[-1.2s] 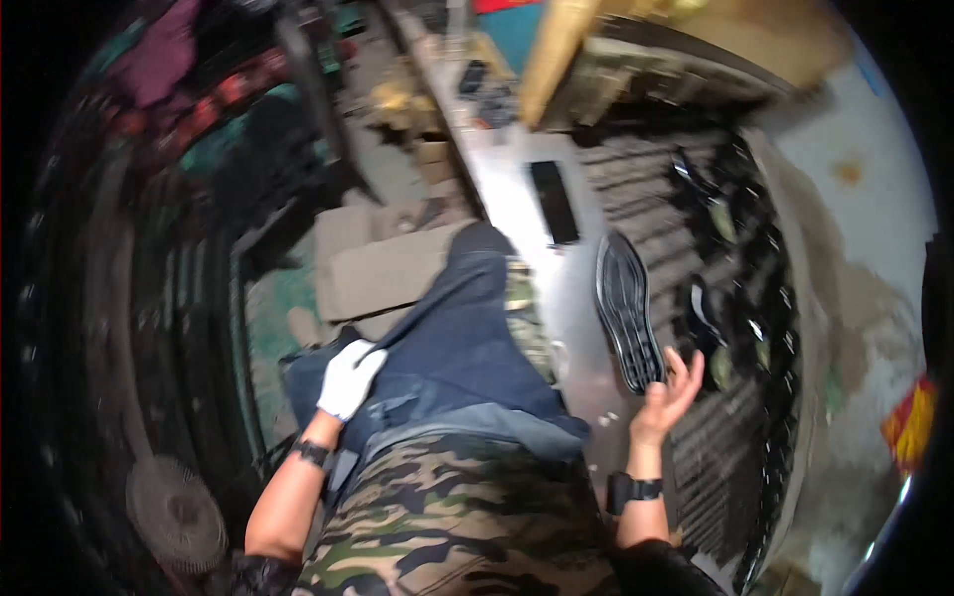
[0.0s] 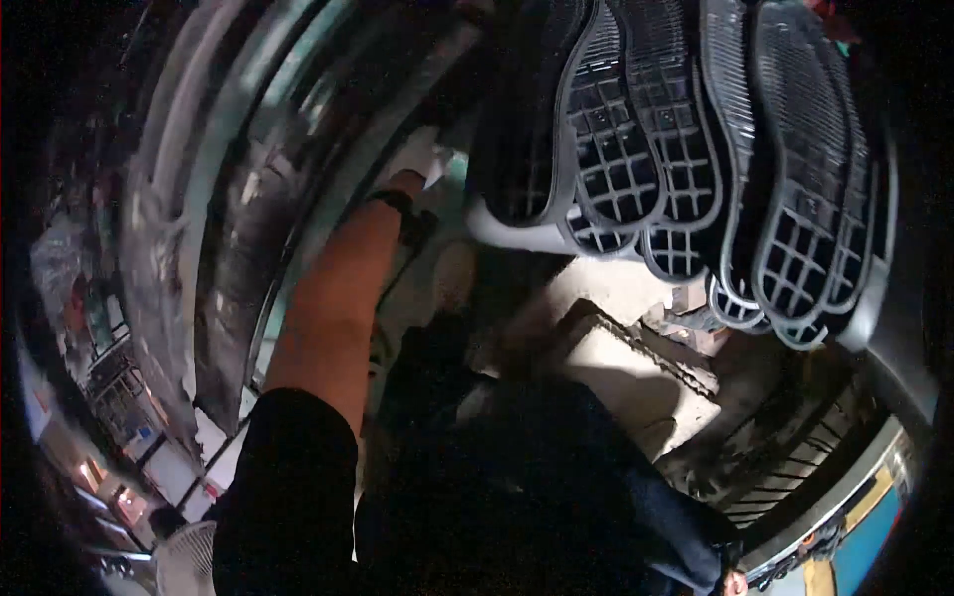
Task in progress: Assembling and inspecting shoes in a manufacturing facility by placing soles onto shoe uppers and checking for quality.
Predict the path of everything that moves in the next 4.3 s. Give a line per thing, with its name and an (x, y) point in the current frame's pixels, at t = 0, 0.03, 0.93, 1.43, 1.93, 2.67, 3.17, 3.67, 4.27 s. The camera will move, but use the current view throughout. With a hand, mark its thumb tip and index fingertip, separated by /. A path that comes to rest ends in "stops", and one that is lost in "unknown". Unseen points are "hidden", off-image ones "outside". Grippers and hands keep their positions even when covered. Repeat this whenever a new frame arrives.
black rubber shoe sole: hidden hidden (459, 184) (371, 196) (548, 70) (561, 67) (551, 78) (577, 89) (565, 83)
left hand: (451, 155)/(440, 133) (450, 149)/(437, 125) (446, 200)/(441, 192) (327, 232)/(393, 181) (546, 75)/(550, 70) (588, 73)/(558, 80) (547, 70)/(556, 60) (554, 71)/(573, 73) (563, 85)/(589, 84)

